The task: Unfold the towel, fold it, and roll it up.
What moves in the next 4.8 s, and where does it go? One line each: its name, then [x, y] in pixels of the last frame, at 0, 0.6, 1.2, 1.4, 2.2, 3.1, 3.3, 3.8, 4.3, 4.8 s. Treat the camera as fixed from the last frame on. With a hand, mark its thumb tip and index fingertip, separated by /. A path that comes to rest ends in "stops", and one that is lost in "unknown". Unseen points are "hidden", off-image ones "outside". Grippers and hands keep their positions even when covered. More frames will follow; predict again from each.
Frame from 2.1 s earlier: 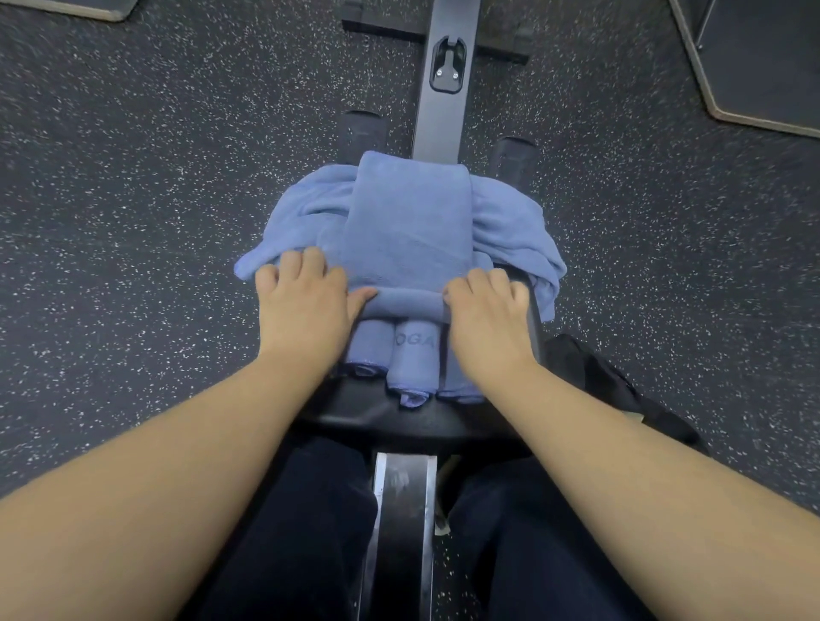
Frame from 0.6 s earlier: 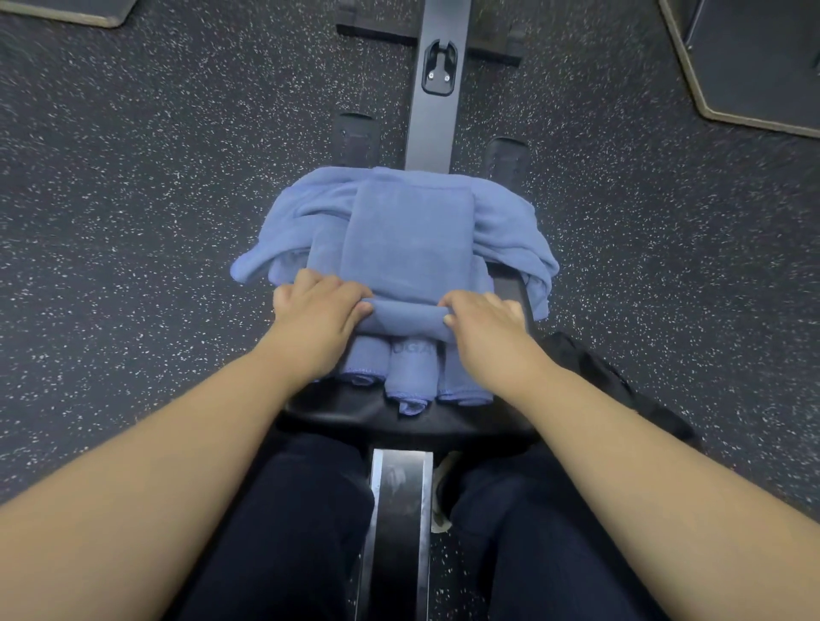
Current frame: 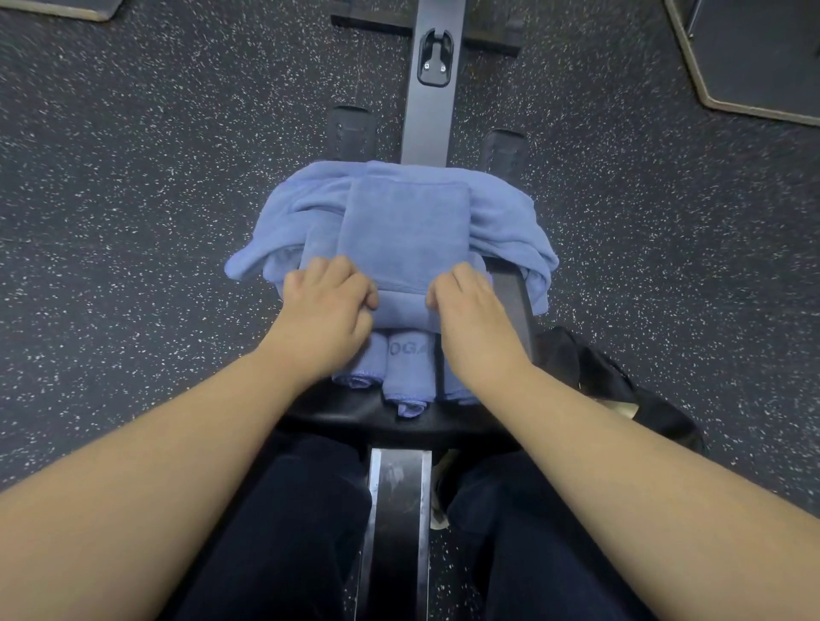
blue towel: [404, 266] [403, 263] [404, 256] [404, 252] [404, 243] [406, 290] [405, 317] [411, 327] [411, 320] [413, 313]
left hand: [362, 307]/[367, 307] [376, 305]/[364, 286] [381, 260]/[372, 261] [377, 272]/[374, 269] [378, 267]/[376, 245] [347, 344]/[383, 307] [346, 369]/[385, 326] [374, 367]/[393, 317] [368, 388]/[403, 321] [403, 340]/[404, 282]
right hand: [462, 313]/[437, 303] [436, 305]/[436, 293] [431, 306]/[433, 276] [431, 291]/[431, 270] [439, 287]/[429, 250] [455, 338]/[432, 298] [458, 355]/[431, 319] [450, 347]/[429, 323] [437, 320]/[426, 302] [437, 358]/[428, 324]

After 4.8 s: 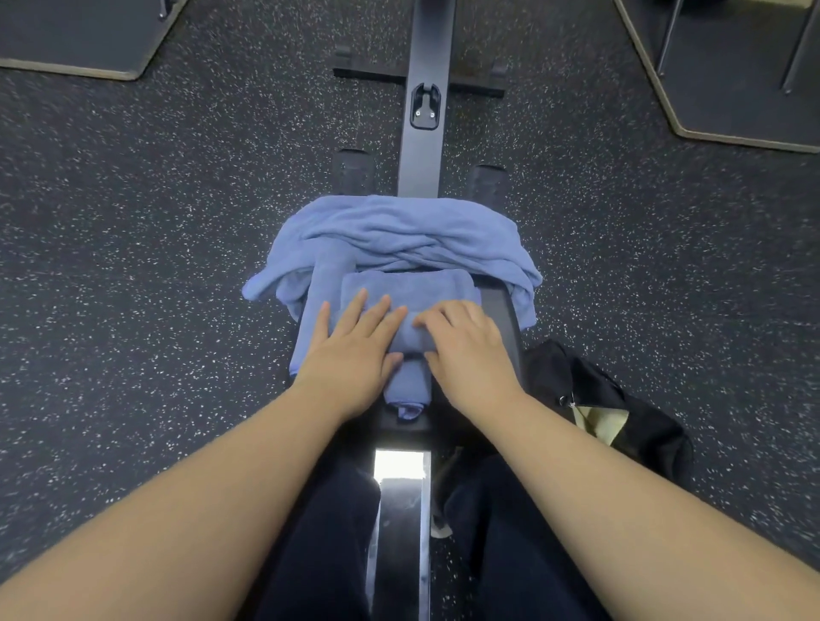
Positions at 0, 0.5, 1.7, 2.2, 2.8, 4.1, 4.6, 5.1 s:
blue towel: [409, 323] [409, 308] [398, 285] [378, 297] [343, 310] [406, 313] [424, 311] [436, 310]
rolled blue towel with YOGA print: [409, 383] [409, 383] [409, 383] [409, 383] [412, 334] [460, 337] [474, 332] [473, 329]
rolled plain blue towel: [451, 378] [451, 378] [451, 378] [451, 378] [458, 326] [503, 334] stops
rolled blue towel with YOGA print: [367, 356] [367, 356] [367, 356] [367, 356] [367, 356] [367, 356] [363, 318] [366, 324]
left hand: [401, 346]/[401, 296] [408, 321]/[398, 287] [386, 300]/[377, 265] [400, 291]/[390, 243] [361, 307]/[361, 259] [420, 317]/[421, 260] [430, 306]/[419, 250] [440, 310]/[447, 263]
right hand: [432, 362]/[422, 331] [423, 311]/[416, 291] [417, 307]/[420, 276] [397, 342]/[397, 301] [389, 399]/[400, 319] [438, 360]/[440, 322] [462, 308]/[440, 318] [477, 299]/[463, 299]

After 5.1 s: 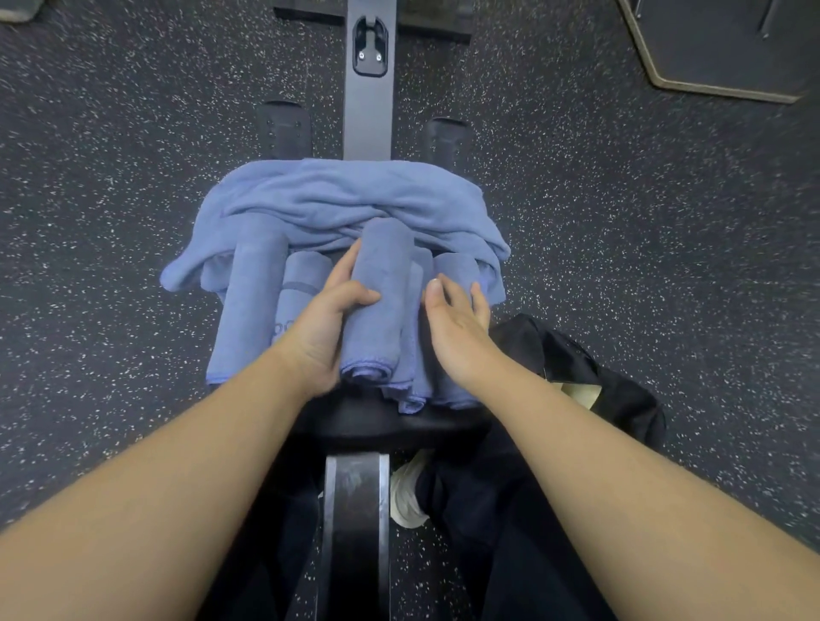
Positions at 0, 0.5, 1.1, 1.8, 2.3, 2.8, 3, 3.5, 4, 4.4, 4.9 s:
blue towel: [379, 298] [393, 296] [395, 289] [383, 287] [361, 303] [357, 317] [355, 318] [367, 310] [357, 309] [361, 304] [373, 309]
left hand: [384, 299]/[391, 240] [360, 287]/[368, 233] [434, 309]/[373, 232] [390, 307]/[418, 277] [379, 330]/[386, 275] [349, 298]/[346, 256] [362, 360]/[349, 273] [392, 361]/[369, 272] [321, 391]/[345, 280] [345, 373]/[345, 275] [353, 359]/[355, 269]
right hand: [430, 283]/[417, 281] [425, 285]/[407, 265] [418, 290]/[404, 260] [424, 280]/[407, 263] [391, 338]/[393, 285] [396, 338]/[394, 286] [393, 341]/[393, 288] [392, 354]/[401, 284] [394, 355]/[399, 285] [393, 350]/[396, 281] [383, 316]/[387, 267]

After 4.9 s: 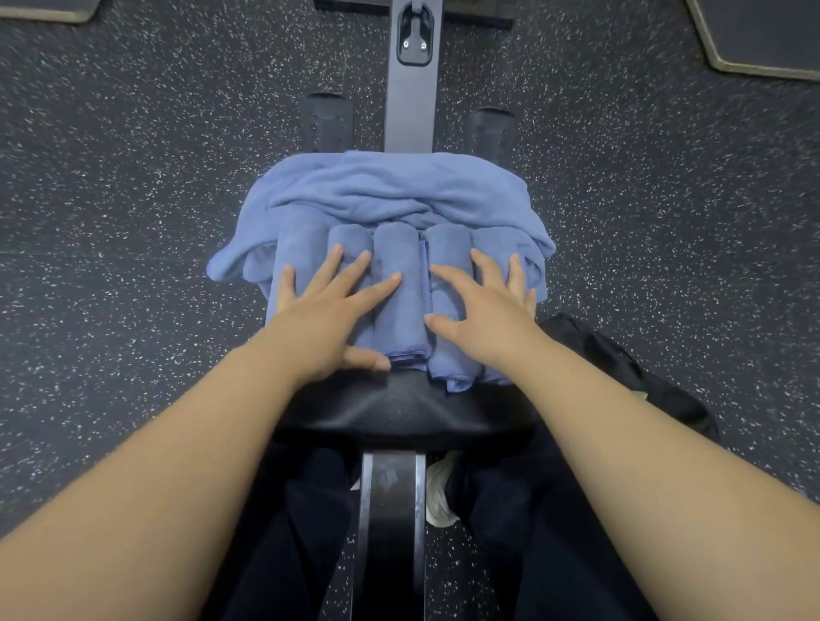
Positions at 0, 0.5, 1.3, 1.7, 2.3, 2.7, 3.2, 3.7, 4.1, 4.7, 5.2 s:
blue towel with FITNESS print: [396, 187] [396, 187] [384, 162] [379, 164] [333, 48] [404, 189] [503, 310] hidden hidden hidden hidden
left hand: [395, 357]/[398, 265] [377, 270]/[387, 252] [358, 188]/[374, 157] [316, 151]/[330, 126] outside unknown
right hand: [425, 314]/[429, 263] [425, 227]/[424, 209] [418, 180]/[404, 138] [429, 180]/[396, 126] [413, 64]/outside unknown

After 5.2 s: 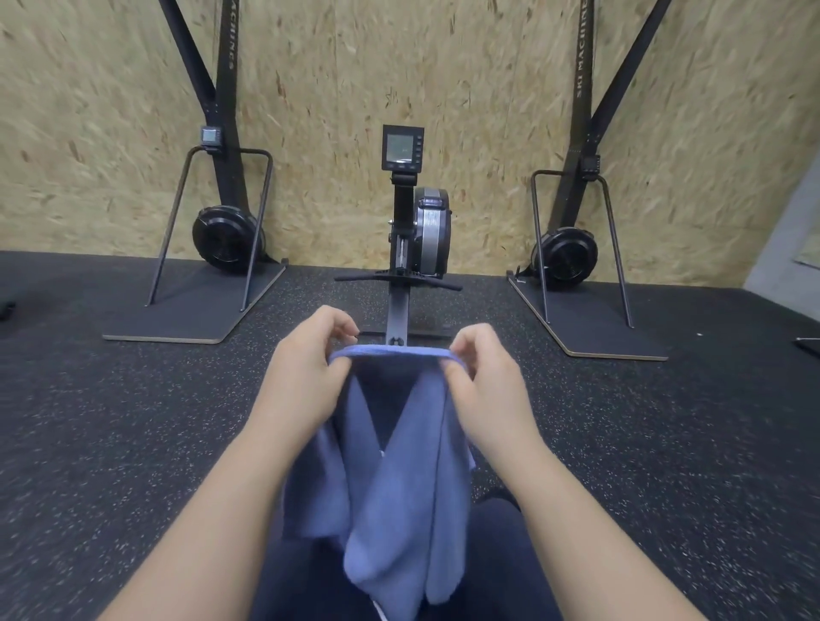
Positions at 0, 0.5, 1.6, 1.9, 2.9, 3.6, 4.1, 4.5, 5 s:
blue towel with FITNESS print: [391, 464] [392, 445] [402, 456] [402, 445] [380, 474] [417, 486] [397, 504] stops
left hand: [336, 359]/[358, 340] [337, 366]/[326, 371] [387, 327]/[399, 326] [351, 315]/[363, 313] [360, 362]/[368, 363] [414, 384]/[418, 376] [421, 389]/[412, 395] [428, 393]/[416, 387] [415, 388]/[397, 392]
right hand: [444, 354]/[449, 356] [475, 337]/[487, 349] [434, 375]/[439, 344] [462, 385]/[465, 365] [389, 393]/[399, 365] [421, 385]/[405, 359] [424, 382]/[417, 362] [436, 387]/[410, 351] [412, 402]/[399, 361]

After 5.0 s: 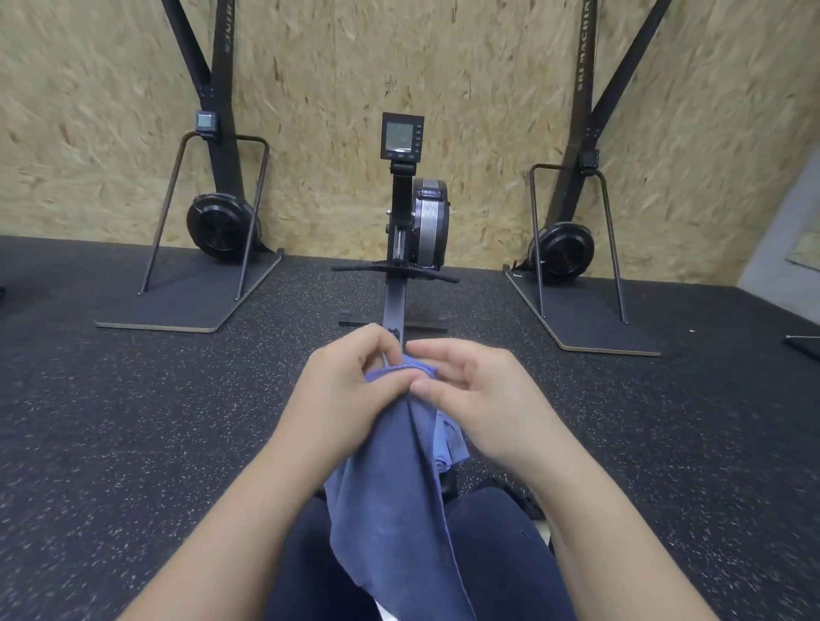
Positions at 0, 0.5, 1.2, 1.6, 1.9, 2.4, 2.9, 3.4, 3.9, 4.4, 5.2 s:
blue towel with FITNESS print: [393, 493] [411, 434] [411, 402] [420, 419] [413, 423] [413, 430] [393, 468] [410, 462] [429, 462] [419, 420] [389, 415]
left hand: [414, 373]/[395, 376] [374, 354]/[366, 354] [309, 311]/[309, 304] [310, 319]/[300, 327] [312, 311]/[296, 331] [367, 314]/[395, 326] [417, 338]/[423, 337] [421, 336]/[406, 343] [393, 390]/[380, 376] [380, 351]/[371, 344] [357, 377]/[366, 374]
right hand: [410, 386]/[398, 346] [498, 299]/[488, 285] [533, 311]/[524, 315] [545, 313]/[536, 323] [538, 322]/[530, 335] [455, 315]/[457, 340] [424, 334]/[403, 336] [423, 339]/[389, 336] [461, 326]/[443, 332] [487, 310]/[478, 321] [435, 365]/[433, 368]

